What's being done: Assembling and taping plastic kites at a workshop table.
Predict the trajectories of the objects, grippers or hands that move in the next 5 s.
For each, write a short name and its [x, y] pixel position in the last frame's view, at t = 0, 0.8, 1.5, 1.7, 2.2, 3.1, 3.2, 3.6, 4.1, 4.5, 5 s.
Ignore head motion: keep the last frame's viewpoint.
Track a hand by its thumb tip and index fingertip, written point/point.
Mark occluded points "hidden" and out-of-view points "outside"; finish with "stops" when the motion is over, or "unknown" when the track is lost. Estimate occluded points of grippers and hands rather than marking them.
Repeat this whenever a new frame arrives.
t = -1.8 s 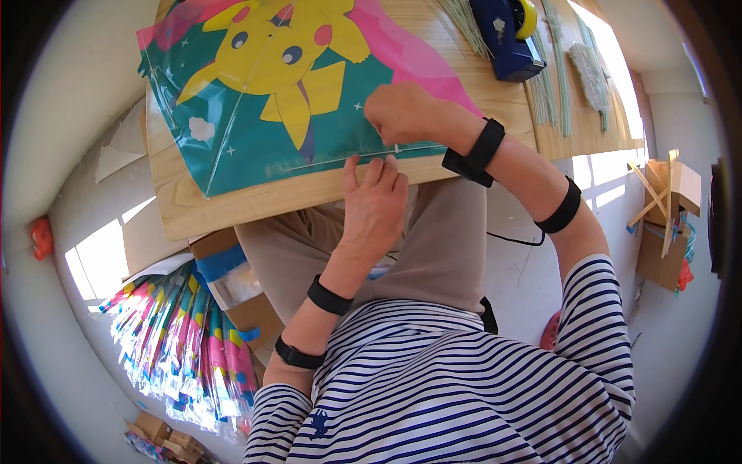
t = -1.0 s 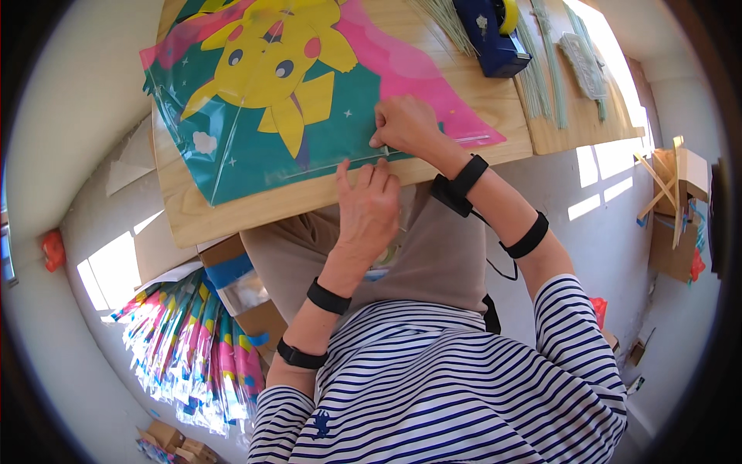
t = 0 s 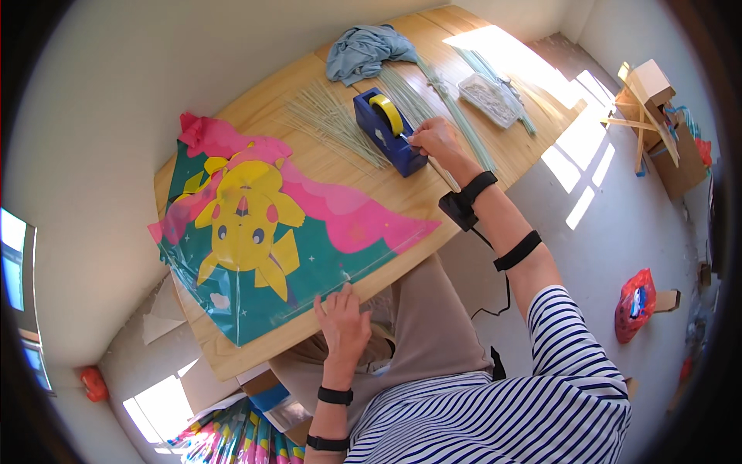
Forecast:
Pikachu plastic kite: [267, 235] [267, 235] [267, 235] [267, 235] [267, 235] [267, 235] [267, 235] [267, 235] [267, 235] [267, 235] [271, 251]
strip of clear tape: hidden [424, 156] [440, 166] [372, 242] [349, 271] [354, 275] [354, 274] [354, 274] [354, 274] [354, 274] hidden
left hand: [367, 314]/[358, 301] [365, 316]/[357, 303] [370, 312]/[359, 297] [372, 324]/[362, 309] [385, 322]/[376, 307] [386, 312]/[375, 295] [387, 312]/[375, 295] [389, 312]/[379, 295] [388, 314]/[377, 294] [387, 314]/[375, 292] [321, 328]/[306, 316]
right hand: [410, 137]/[416, 140] [432, 155]/[432, 163] [428, 159]/[430, 165] [379, 234]/[379, 233] [361, 260]/[359, 259] [359, 262]/[358, 258] [357, 258]/[356, 255] [342, 243]/[339, 239] [364, 269]/[371, 262] [357, 261]/[363, 257] [384, 297]/[370, 279]

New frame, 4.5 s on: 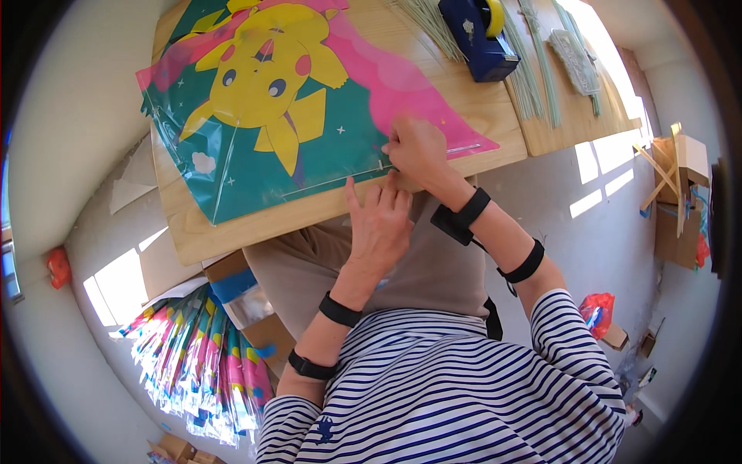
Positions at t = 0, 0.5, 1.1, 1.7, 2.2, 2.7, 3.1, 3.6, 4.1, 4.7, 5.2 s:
Pikachu plastic kite: [281, 102] [282, 112] [226, 168] [278, 113] [271, 121] [318, 105] [312, 111] [306, 113] [297, 111] [306, 111] [308, 110]
left hand: [406, 224]/[403, 195] [327, 220]/[315, 201] [208, 252]/[198, 242] [146, 199]/[139, 191] [135, 195]/[132, 191] [250, 192]/[245, 181] [284, 223]/[279, 211] [291, 196]/[262, 167] [269, 206]/[248, 170] [264, 181]/[257, 160] [283, 191]/[278, 166]
right hand: [389, 151]/[397, 149] [409, 203]/[403, 177] [396, 162]/[383, 130] [418, 61]/[416, 59] [420, 66]/[419, 66] [332, 130]/[324, 106] [284, 168]/[278, 146] [315, 147]/[311, 127] [349, 153]/[359, 132] [354, 157]/[360, 130] [346, 148]/[350, 144]

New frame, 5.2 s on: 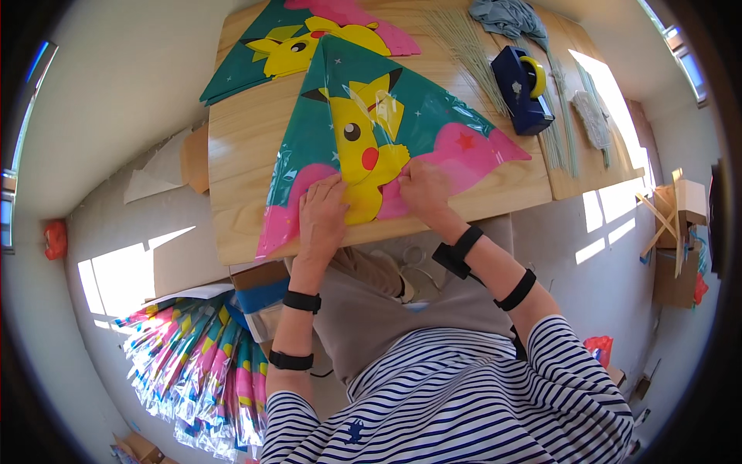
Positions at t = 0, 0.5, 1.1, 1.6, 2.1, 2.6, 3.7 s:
Pikachu plastic kite: [362, 139] [354, 143] [353, 144] [348, 145] [346, 147] [349, 148] [344, 134]
left hand: [341, 208]/[342, 184] [327, 210]/[327, 186] [319, 196]/[321, 181] [323, 206]/[322, 183] [313, 204]/[316, 182] [303, 195]/[305, 182] [261, 157]/[263, 135]
right hand: [401, 178]/[405, 175] [395, 187]/[395, 178] [364, 208]/[349, 196] [382, 231]/[362, 212] [398, 223]/[392, 211] [387, 226]/[382, 217] [359, 148]/[359, 152]

